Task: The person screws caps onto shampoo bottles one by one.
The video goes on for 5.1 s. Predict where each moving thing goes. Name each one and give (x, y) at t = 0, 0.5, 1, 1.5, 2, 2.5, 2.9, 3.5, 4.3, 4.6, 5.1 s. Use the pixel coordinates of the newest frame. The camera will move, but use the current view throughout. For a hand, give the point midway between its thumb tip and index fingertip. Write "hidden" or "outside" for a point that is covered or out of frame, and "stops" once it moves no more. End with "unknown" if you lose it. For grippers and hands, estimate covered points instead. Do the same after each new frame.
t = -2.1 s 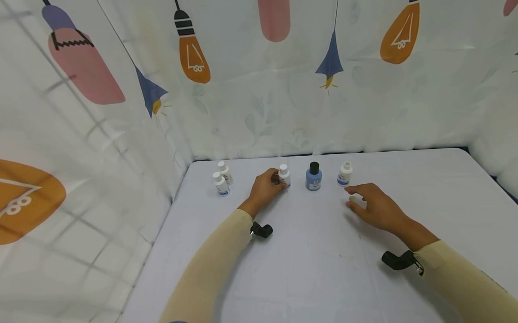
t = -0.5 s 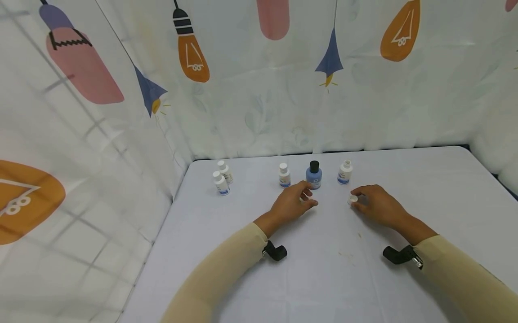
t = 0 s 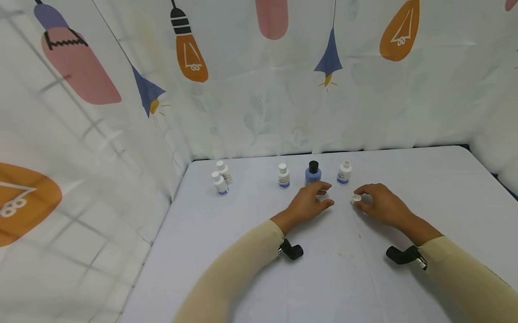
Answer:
small white shampoo bottle: (344, 173) (344, 173) (344, 173) (344, 173) (345, 172) (345, 173) (347, 181) (343, 197) (337, 205) stops
left hand: (326, 195) (333, 189) (335, 180) (337, 176) (339, 171) (339, 174) (341, 180) (337, 196) (330, 206) stops

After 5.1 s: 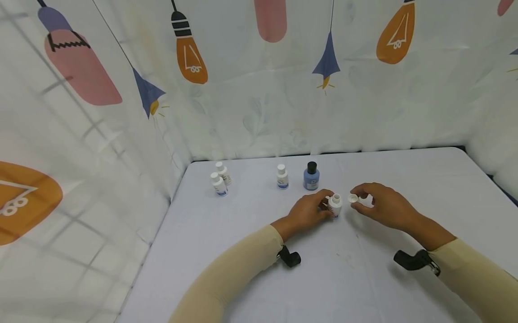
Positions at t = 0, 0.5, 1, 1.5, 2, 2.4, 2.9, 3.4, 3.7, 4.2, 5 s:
white screw cap: (353, 197) (347, 197) (345, 197) (344, 197) (343, 195) (340, 194) stops
right hand: (347, 203) (340, 202) (339, 202) (339, 201) (336, 199) (332, 197) (329, 199) (329, 202) (328, 198) stops

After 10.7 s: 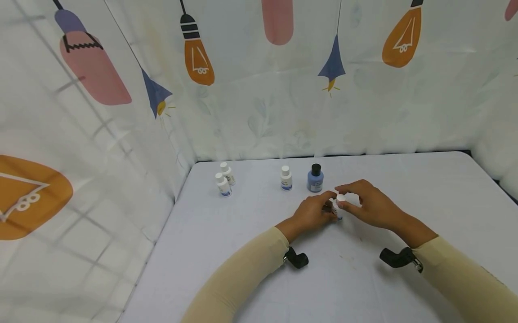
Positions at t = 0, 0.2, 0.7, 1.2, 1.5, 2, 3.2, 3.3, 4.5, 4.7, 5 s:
small white shampoo bottle: (338, 209) (338, 210) (338, 210) (338, 209) (338, 209) (338, 209) (338, 209) (338, 209) (344, 190) (345, 188) (345, 184)
white screw cap: (341, 197) (340, 199) (341, 197) (341, 197) (341, 198) (341, 197) (341, 198) (341, 198) (346, 179) (346, 178) (346, 175)
left hand: (332, 210) (332, 210) (332, 210) (332, 210) (332, 209) (331, 209) (331, 210) (332, 210) (336, 191) (337, 190) (337, 186)
right hand: (332, 200) (333, 202) (333, 204) (332, 201) (333, 201) (334, 205) (333, 203) (333, 203) (353, 189) stops

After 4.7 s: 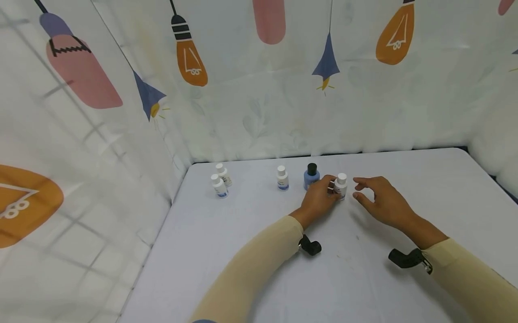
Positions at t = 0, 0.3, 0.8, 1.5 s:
small white shampoo bottle: (341, 188) (341, 183) (341, 179) (342, 177)

